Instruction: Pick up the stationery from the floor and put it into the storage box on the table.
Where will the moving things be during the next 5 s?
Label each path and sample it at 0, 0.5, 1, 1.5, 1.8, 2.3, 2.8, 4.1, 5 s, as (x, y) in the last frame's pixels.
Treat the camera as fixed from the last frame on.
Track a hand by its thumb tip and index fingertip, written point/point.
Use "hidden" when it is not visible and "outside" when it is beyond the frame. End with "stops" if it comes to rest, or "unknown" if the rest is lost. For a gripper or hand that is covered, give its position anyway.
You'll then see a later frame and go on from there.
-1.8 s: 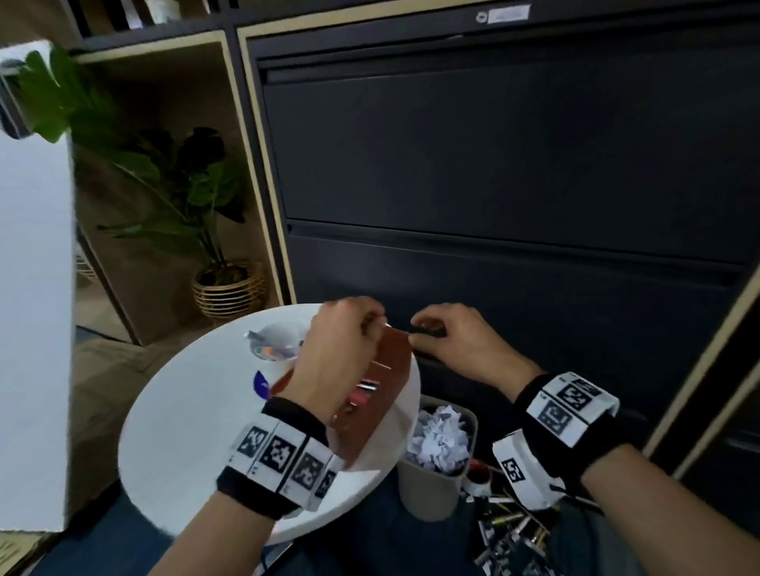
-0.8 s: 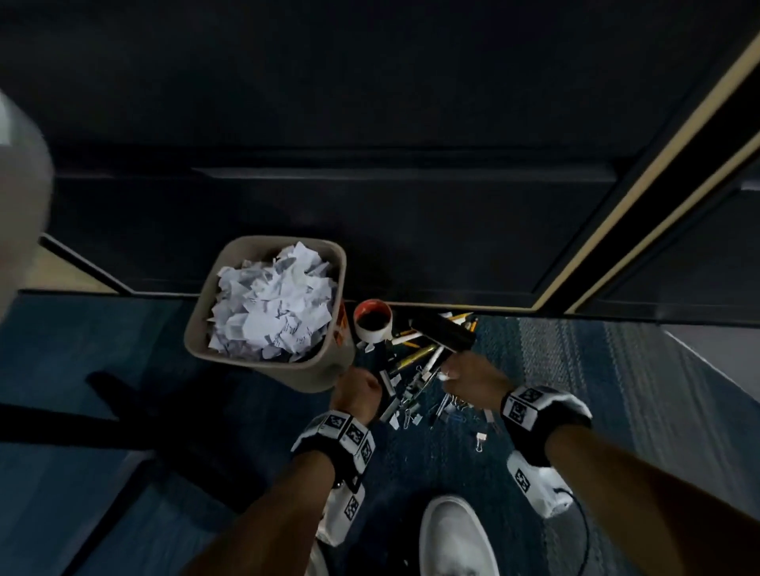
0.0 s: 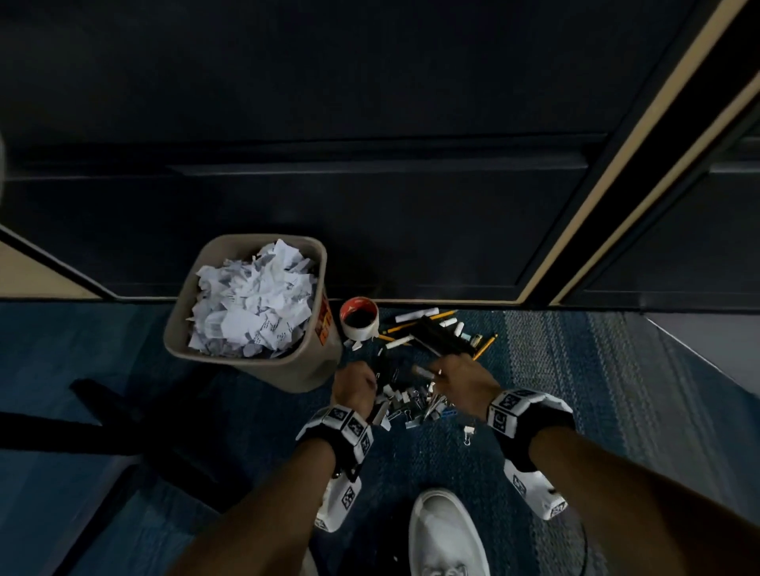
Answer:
black pen: hidden (380, 366) (399, 323) hidden hidden hidden hidden hidden hidden
gray-brown pen: (424, 373) (427, 384) (456, 330) hidden hidden hidden hidden hidden hidden
long white pen: hidden hidden hidden hidden hidden hidden hidden (401, 342) (412, 354)
left hand: (363, 388)/(372, 391) (375, 381)/(366, 381) (400, 330)/(398, 334) unknown
right hand: (437, 380)/(435, 380) (426, 398)/(429, 387) (442, 344)/(447, 339) unknown

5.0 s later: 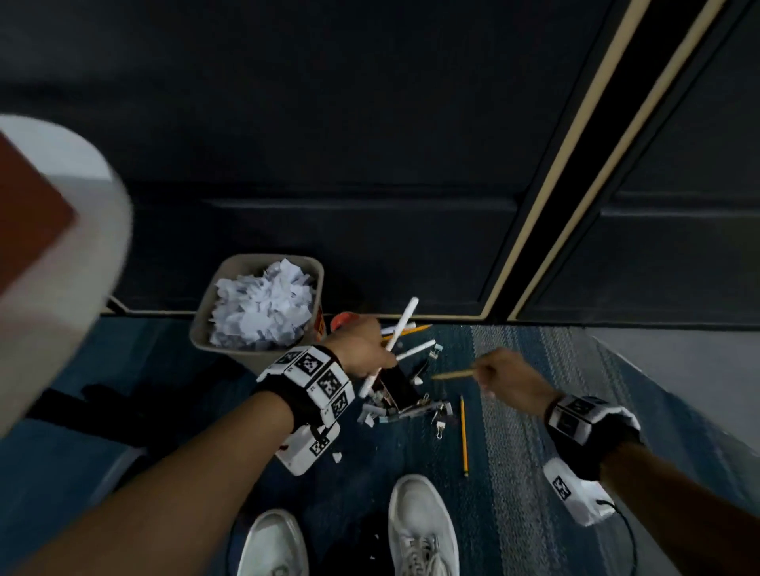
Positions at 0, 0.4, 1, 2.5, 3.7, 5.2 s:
long white pen: (391, 344) (229, 52) outside hidden hidden hidden
tan pen: (458, 374) (361, 94) hidden hidden hidden hidden
yellow pencil: (463, 436) (463, 436) (463, 436) (463, 436) (459, 297) outside
left hand: (393, 357)/(380, 356) outside/(196, 32) unknown
right hand: (479, 369)/(482, 386) (373, 36)/(364, 11) unknown

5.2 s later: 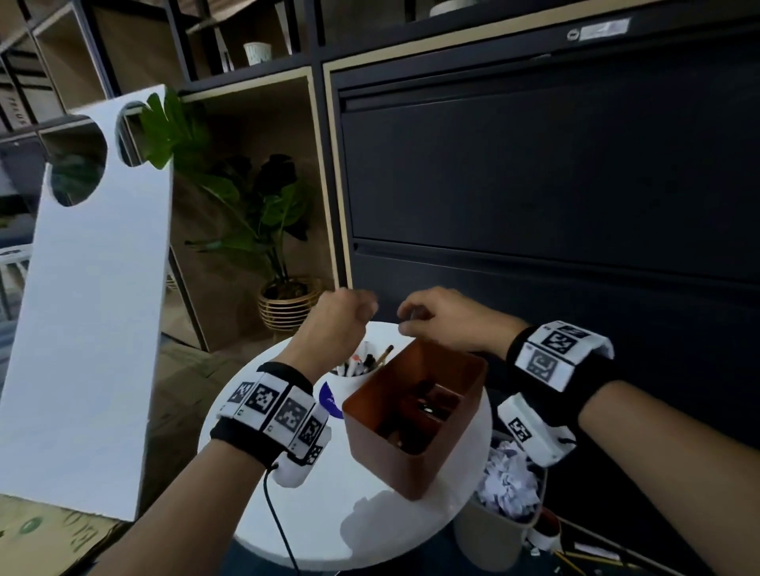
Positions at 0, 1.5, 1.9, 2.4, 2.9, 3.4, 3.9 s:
yellow pencil: hidden hidden hidden (682, 507) (451, 315) (331, 347) hidden
yellow pencil: (590, 558) (594, 559) outside (723, 530) (535, 299) (375, 343) (380, 349)
left hand: (375, 305)/(378, 318) (576, 563)/(574, 568) (594, 555)/(594, 552) (673, 469)/(671, 467) (425, 288)/(420, 277) (325, 320)/(333, 325) (376, 317)/(379, 297)
right hand: (402, 327)/(402, 317) outside/(618, 558) outside (719, 538)/(725, 537) (522, 286)/(523, 291) (375, 318)/(376, 329) (408, 324)/(410, 311)

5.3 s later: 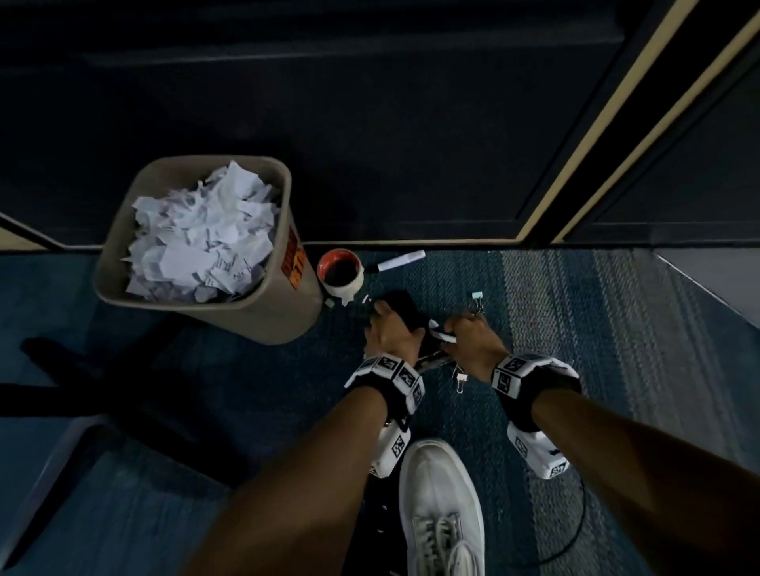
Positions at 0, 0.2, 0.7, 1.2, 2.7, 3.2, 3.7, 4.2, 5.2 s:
flat black rectangular case: (406, 314) (414, 311) (436, 324) (446, 301) hidden hidden hidden hidden hidden
slim white pen: (443, 336) (445, 342) (466, 324) (495, 298) hidden hidden hidden hidden hidden
clear gray pen: (436, 362) (436, 362) (436, 362) (436, 362) (436, 362) (436, 362) (436, 362) (436, 362) (411, 309)
white marker with black cap: (398, 261) (398, 261) (398, 261) (398, 261) (398, 261) (398, 261) (398, 261) (398, 261) (465, 317)
left hand: (423, 327)/(378, 306) (420, 324)/(376, 309) (452, 332)/(422, 331) (434, 309)/(428, 285) unknown
right hand: (450, 345)/(449, 337) (462, 347)/(460, 339) (465, 365)/(470, 359) (527, 324)/(513, 311) unknown

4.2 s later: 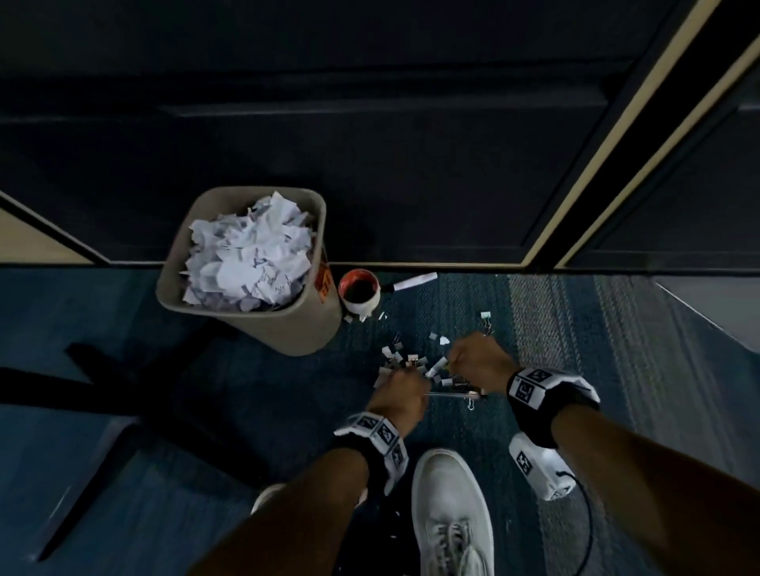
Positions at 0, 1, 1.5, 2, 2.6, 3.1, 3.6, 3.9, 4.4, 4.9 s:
clear gray pen: (449, 394) (427, 324) outside hidden hidden hidden hidden hidden hidden hidden
white marker with black cap: (412, 281) (477, 334) (518, 196) hidden hidden hidden hidden hidden hidden hidden
silver staple strip: (436, 367) (436, 367) (436, 367) (436, 367) (436, 367) (436, 367) (436, 367) (436, 367) (436, 367) (433, 384)
left hand: (417, 396)/(422, 393) (398, 338)/(407, 337) (296, 44)/(292, 8) unknown
right hand: (452, 362)/(454, 369) (468, 327)/(474, 328) (479, 210)/(453, 69) unknown

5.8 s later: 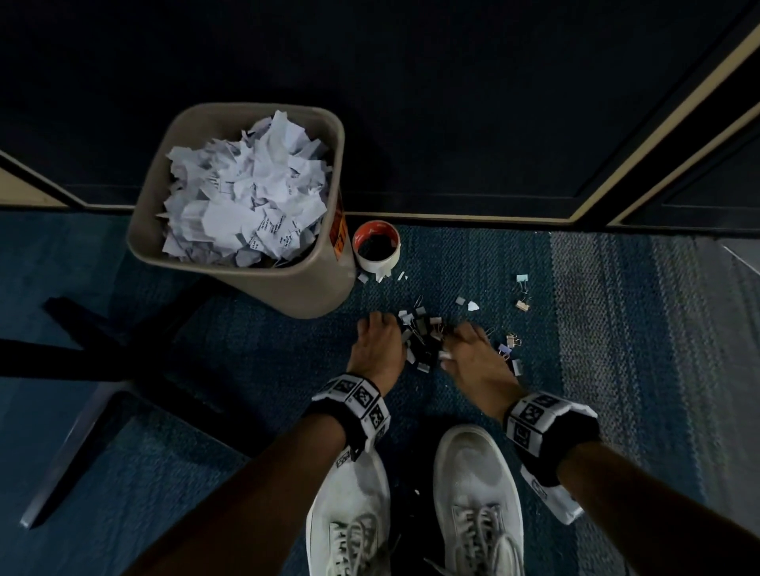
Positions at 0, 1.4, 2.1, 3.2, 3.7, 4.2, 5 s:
silver staple strip: (445, 355) (487, 292) hidden hidden hidden hidden hidden
left hand: (404, 343)/(390, 324) (426, 310)/(433, 310) unknown
right hand: (449, 364)/(445, 347) (491, 306)/(492, 300) unknown

